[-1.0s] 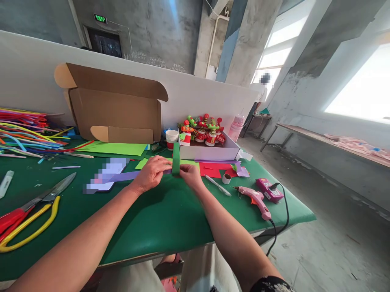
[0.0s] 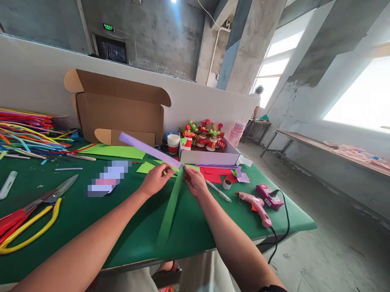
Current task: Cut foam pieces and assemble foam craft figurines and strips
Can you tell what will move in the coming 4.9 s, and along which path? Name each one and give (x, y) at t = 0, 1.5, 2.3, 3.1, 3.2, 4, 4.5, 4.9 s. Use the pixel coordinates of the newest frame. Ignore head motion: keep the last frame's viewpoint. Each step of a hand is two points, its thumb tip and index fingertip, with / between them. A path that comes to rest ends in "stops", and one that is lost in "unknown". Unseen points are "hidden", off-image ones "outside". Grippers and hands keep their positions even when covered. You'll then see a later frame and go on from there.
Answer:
green paper strip: (171, 204) (136, 219) (148, 189) hidden hidden hidden hidden (131, 178)
purple paper strip: (151, 151) (159, 162) (175, 164) stops
left hand: (176, 170)/(174, 172) (176, 176)/(172, 176) (166, 171)/(168, 173) (169, 173)/(166, 178) (169, 173)/(166, 178) (171, 174)/(170, 178) (171, 174)/(170, 178) (169, 170)/(168, 173)
right hand: (183, 164)/(184, 168) (171, 179)/(170, 183) (173, 172)/(176, 175) (172, 170)/(175, 176) (172, 170)/(175, 175) (167, 177)/(169, 178) stops

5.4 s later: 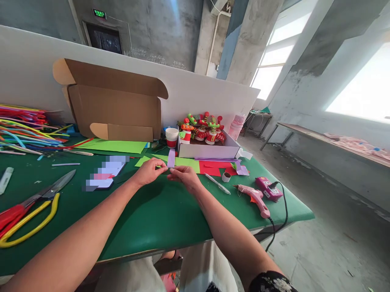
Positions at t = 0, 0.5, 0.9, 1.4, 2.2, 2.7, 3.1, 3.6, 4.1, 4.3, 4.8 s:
green paper strip: (129, 172) (133, 170) (131, 175) (131, 178) (142, 162) (153, 159) (144, 142) (188, 132) (181, 150) (187, 151) (189, 154)
purple paper strip: (171, 158) (170, 159) (169, 159) (169, 151) (187, 207) (164, 200) (140, 206) (142, 155) (136, 149) (141, 145) (151, 146)
left hand: (169, 166)/(166, 172) (173, 168)/(170, 170) (172, 168)/(169, 168) (170, 167)/(169, 170) (167, 165)/(176, 166) (177, 165)/(174, 174) (174, 168)/(167, 171) (169, 164)/(172, 162) (173, 166)/(170, 166) stops
right hand: (168, 167)/(170, 171) (168, 168)/(168, 172) (167, 170)/(169, 172) (170, 167)/(173, 171) (172, 165)/(174, 168) (179, 158)/(181, 162) (167, 168)/(172, 171) (177, 159)/(180, 164) (171, 165)/(174, 168) (172, 164)/(174, 168) (171, 166)/(178, 169)

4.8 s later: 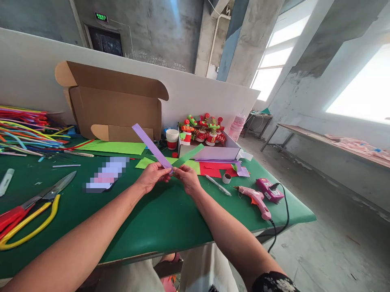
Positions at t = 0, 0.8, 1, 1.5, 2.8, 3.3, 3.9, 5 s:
green paper strip: (189, 155) (192, 154) (191, 163) (145, 202) (146, 165) (150, 162) (145, 158) (156, 154)
purple paper strip: (152, 147) (151, 155) (152, 155) (158, 152) (174, 152) (176, 157) (176, 159) (186, 161)
left hand: (175, 169)/(172, 169) (176, 168)/(168, 169) (175, 168)/(169, 169) (176, 170)/(174, 169) (173, 166)/(167, 170) (175, 167)/(168, 173) (175, 169)/(167, 175) (176, 171)/(169, 172)

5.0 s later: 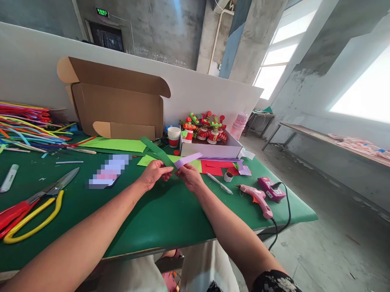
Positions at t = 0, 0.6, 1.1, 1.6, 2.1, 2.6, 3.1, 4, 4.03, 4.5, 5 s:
green paper strip: (158, 152) (157, 149) (159, 150) (159, 154) (160, 156) (160, 156) (176, 143) (184, 149) (182, 150) (181, 149) (185, 147)
purple paper strip: (188, 159) (202, 169) (149, 197) (149, 196) (151, 195) (152, 194) (160, 170) (150, 148) (148, 148) (146, 151) (150, 152)
left hand: (178, 169)/(171, 170) (178, 169)/(171, 171) (180, 168)/(171, 171) (176, 165)/(170, 171) (178, 170)/(172, 174) (178, 171)/(175, 172) (169, 164)/(167, 167) (177, 165)/(175, 165) stops

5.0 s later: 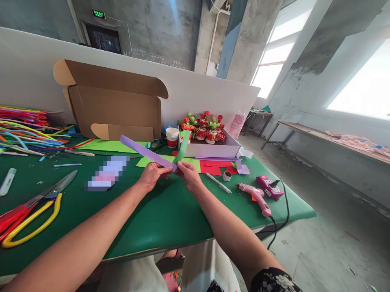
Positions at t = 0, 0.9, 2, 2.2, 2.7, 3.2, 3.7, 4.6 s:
green paper strip: (183, 148) (187, 148) (194, 150) (191, 153) (193, 167) (167, 195) (153, 196) (144, 164)
purple paper strip: (148, 153) (152, 149) (154, 147) (154, 146) (153, 145) (154, 144) (158, 142) (178, 142)
left hand: (176, 168)/(173, 167) (175, 166)/(174, 167) (176, 167)/(173, 166) (177, 168)/(174, 168) (177, 168)/(172, 169) (177, 167)/(174, 169) (177, 167)/(174, 168) (172, 160)/(168, 164)

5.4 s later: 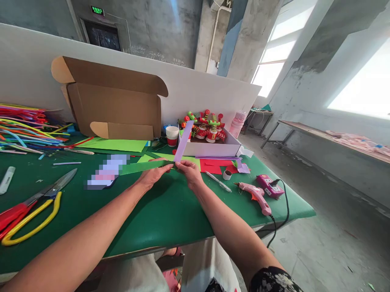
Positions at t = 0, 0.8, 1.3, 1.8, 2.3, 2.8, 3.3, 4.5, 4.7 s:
green paper strip: (145, 166) (143, 163) (150, 151) (151, 150) (157, 147) (153, 146) (152, 145) (151, 147) (155, 149)
purple paper strip: (184, 142) (182, 138) (192, 144) (195, 147) (196, 155) (190, 159) (189, 158) (192, 154) (194, 156)
left hand: (174, 162)/(169, 170) (170, 157)/(167, 160) (175, 164)/(171, 171) (179, 167)/(174, 171) (174, 170)/(170, 173) (166, 171)/(161, 174) (166, 169)/(161, 173) (170, 170)/(166, 174) (173, 171)/(169, 175)
right hand: (174, 162)/(177, 165) (173, 160)/(174, 164) (174, 161)/(174, 164) (173, 162)/(173, 165) (185, 154)/(185, 157) (202, 148)/(202, 150) (213, 143)/(204, 146) (207, 148)/(202, 156) (172, 166)/(175, 169)

